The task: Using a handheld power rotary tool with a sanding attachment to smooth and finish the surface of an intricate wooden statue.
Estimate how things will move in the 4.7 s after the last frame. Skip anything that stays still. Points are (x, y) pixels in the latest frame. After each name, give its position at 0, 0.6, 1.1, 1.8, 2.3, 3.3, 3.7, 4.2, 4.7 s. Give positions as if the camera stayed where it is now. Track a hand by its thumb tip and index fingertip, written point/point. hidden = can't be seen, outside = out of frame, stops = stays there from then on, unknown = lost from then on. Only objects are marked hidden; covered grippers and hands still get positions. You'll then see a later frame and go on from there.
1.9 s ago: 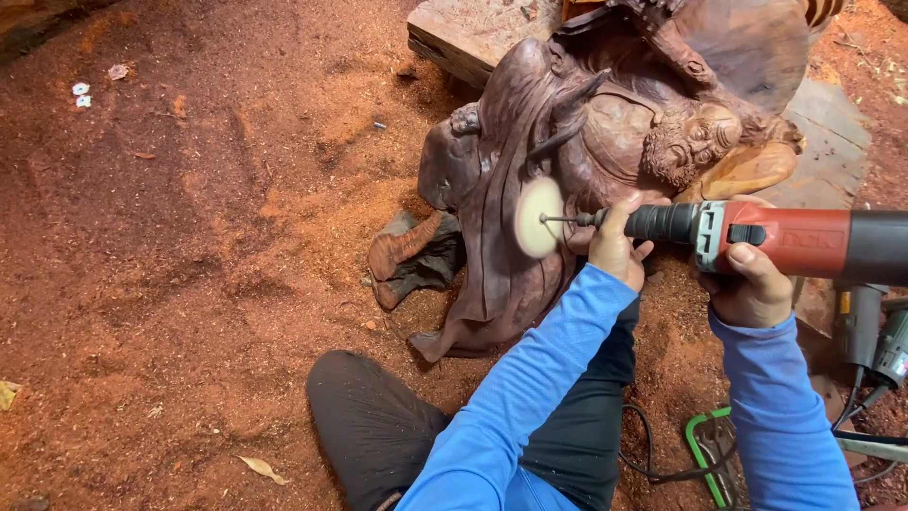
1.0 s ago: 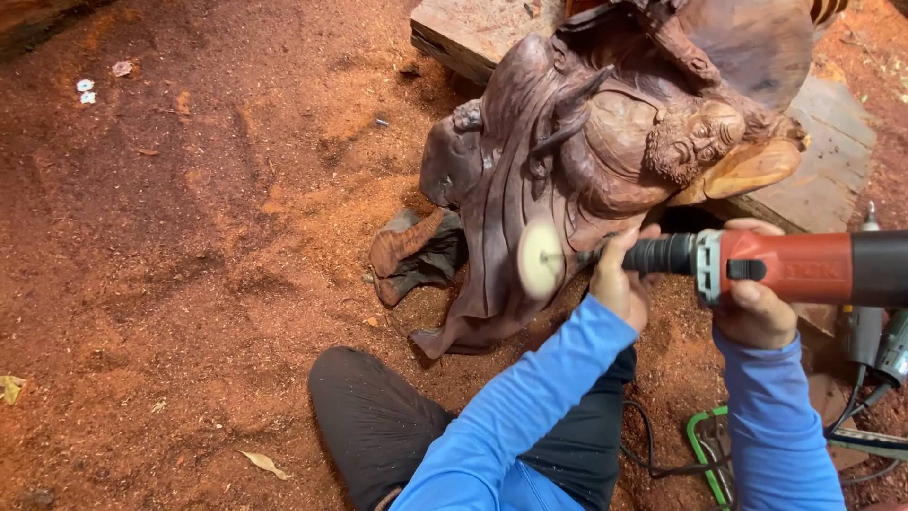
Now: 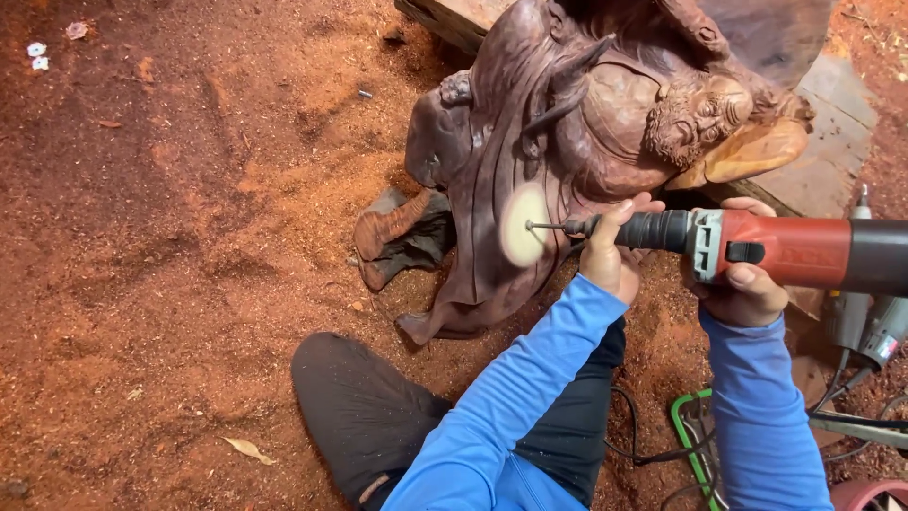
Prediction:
red and black rotary tool with sanding disc: (726, 246) (727, 285) (721, 257) (708, 253) (723, 257) (732, 285) (731, 294) (730, 321) (721, 343)
left hand: (628, 203)/(651, 194) (630, 248)/(653, 239) (629, 206)/(648, 196) (621, 197)/(641, 189) (644, 356)/(646, 350) (677, 243)/(680, 251) (684, 250)/(677, 264) (676, 272)/(679, 288) (687, 292)/(676, 308)
right hand: (735, 273)/(731, 207) (747, 313)/(733, 244) (732, 284)/(733, 221) (715, 280)/(724, 216) (728, 284)/(740, 220) (727, 308)/(723, 241) (743, 322)/(738, 256) (739, 349)/(736, 286) (725, 368)/(727, 311)

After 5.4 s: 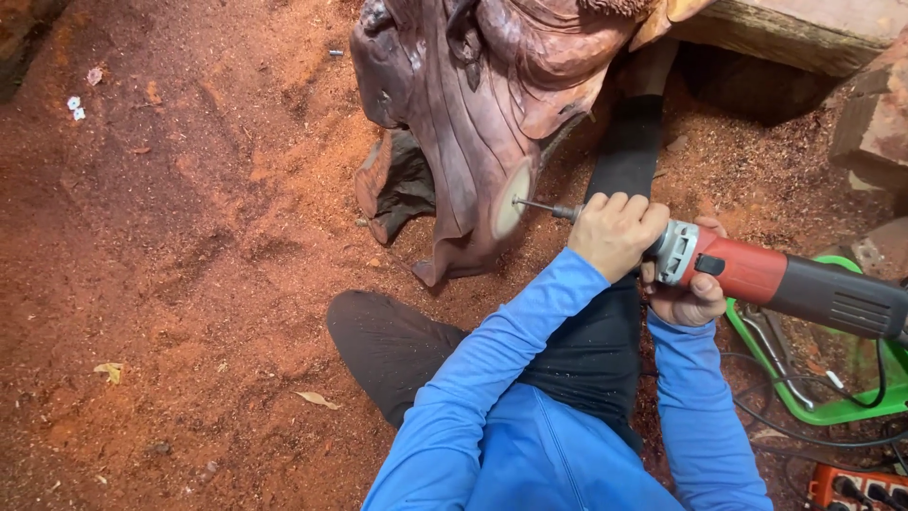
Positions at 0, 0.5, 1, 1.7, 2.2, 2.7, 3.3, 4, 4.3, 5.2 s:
red and black rotary tool with sanding disc: (694, 255) (688, 267) (681, 275) (675, 281) (675, 281) (677, 278) (685, 266) (692, 217) (685, 215) (654, 182)
left hand: (642, 213)/(648, 220) (645, 226)/(648, 229) (640, 238)/(644, 234) (631, 246)/(636, 246) (630, 247)/(636, 245) (633, 243)/(640, 241) (630, 244)/(643, 233) (629, 203)/(643, 181) (661, 173)/(635, 181) (609, 139)/(607, 138)
right hand: (695, 280)/(704, 216) (691, 289)/(698, 234) (690, 294)/(683, 247) (684, 298)/(669, 261) (684, 296)/(670, 262) (687, 292)/(673, 260) (691, 291)/(692, 234) (700, 249)/(710, 175) (692, 248)/(706, 170) (654, 217)/(683, 128)

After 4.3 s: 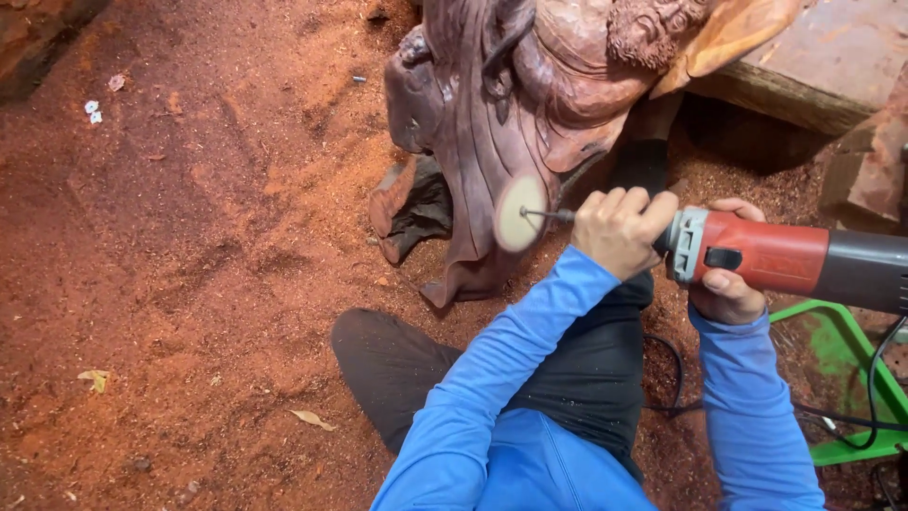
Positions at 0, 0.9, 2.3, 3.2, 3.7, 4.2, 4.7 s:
red and black rotary tool with sanding disc: (705, 247) (681, 214) (669, 167) (652, 164) (700, 251) (702, 289) (682, 311)
left hand: (685, 206)/(659, 212) (639, 171)/(637, 170) (616, 139)/(616, 141) (597, 131)/(594, 144) (639, 221)/(643, 217) (644, 264)/(655, 256) (629, 292)/(637, 280)
right hand: (711, 278)/(723, 206) (681, 246)/(707, 166) (669, 194)/(667, 126) (665, 195)/(663, 115) (704, 279)/(707, 209) (710, 311)/(705, 256) (693, 326)/(679, 296)

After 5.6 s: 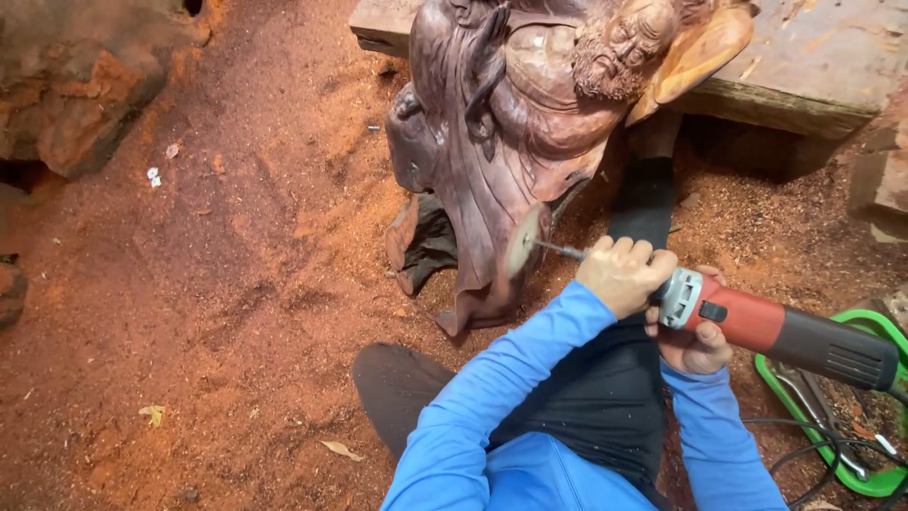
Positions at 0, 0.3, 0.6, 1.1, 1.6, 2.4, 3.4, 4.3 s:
red and black rotary tool with sanding disc: (697, 304) (692, 301) (674, 309) (675, 312) (587, 371) (622, 349) (640, 229) (647, 245)
left hand: (651, 267)/(656, 263) (667, 244)/(666, 246) (650, 248)/(647, 252) (653, 251)/(650, 256) (570, 291)/(567, 312) (575, 283)/(630, 260) (600, 148)/(594, 159) (600, 168)/(599, 166)
right hand: (700, 328)/(705, 269) (684, 337)/(718, 267) (663, 344)/(701, 276) (666, 349)/(697, 282) (634, 403)/(596, 323) (647, 397)/(644, 283) (703, 337)/(696, 232) (715, 357)/(704, 251)

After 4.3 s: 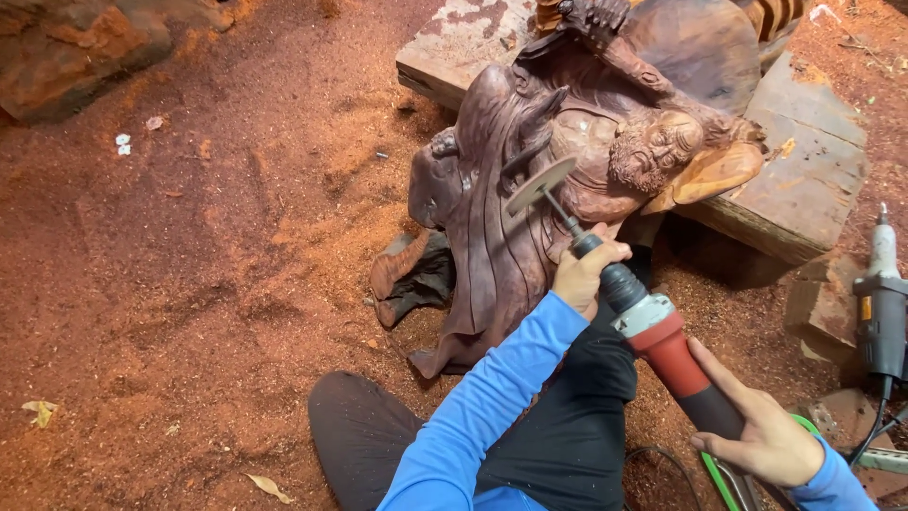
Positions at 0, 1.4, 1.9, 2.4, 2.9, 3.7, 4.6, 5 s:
red and black rotary tool with sanding disc: (650, 325) (619, 354) (520, 362) (527, 370) (523, 368) (588, 390) (639, 406) (626, 402)
left hand: (623, 247)/(621, 246) (599, 285)/(596, 289) (549, 296)/(554, 280) (565, 309)/(555, 290) (554, 304)/(557, 281) (605, 318)/(600, 298) (614, 332)/(619, 334) (604, 326)/(607, 330)
right hand: (695, 441)/(694, 340) (649, 464)/(659, 374) (487, 450)/(541, 387) (487, 457)/(545, 398) (493, 463)/(547, 396) (573, 499)/(614, 418) outside/(674, 429) outside/(660, 422)

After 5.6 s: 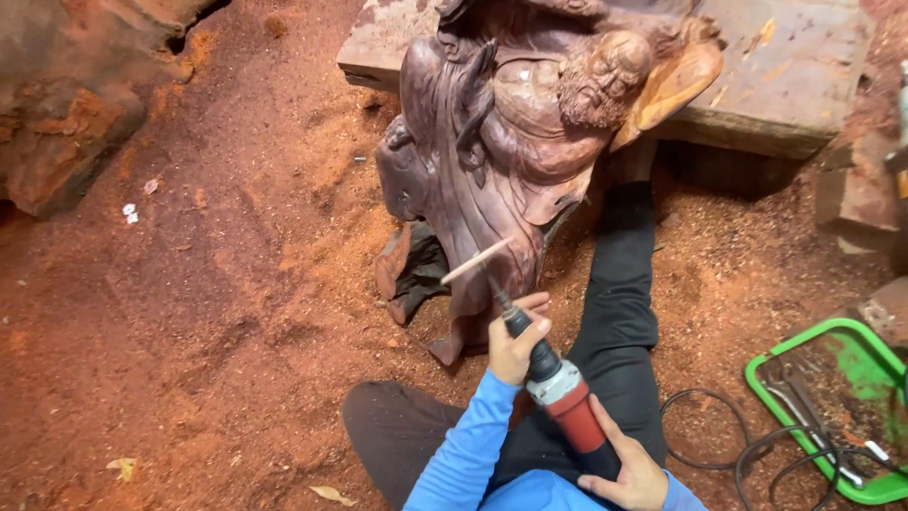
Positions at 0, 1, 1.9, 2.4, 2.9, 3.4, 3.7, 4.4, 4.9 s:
red and black rotary tool with sanding disc: (560, 392) (587, 326) (540, 323) (527, 313) (520, 314) (502, 299) (490, 301) (509, 301) (542, 303)
left hand: (546, 322)/(545, 320) (600, 251)/(585, 208) (570, 252)/(560, 221) (557, 241)/(548, 213) (557, 245)/(538, 213) (545, 234)/(537, 198) (547, 238)/(539, 214) (550, 234)/(543, 213) (573, 234)/(573, 211)
right hand: (579, 481)/(594, 397) (581, 410)/(616, 338) (512, 401)/(563, 340) (497, 391)/(551, 331) (484, 390)/(539, 332) (464, 368)/(530, 312) (436, 374)/(510, 316) (474, 373)/(534, 316) (514, 387)/(563, 321)

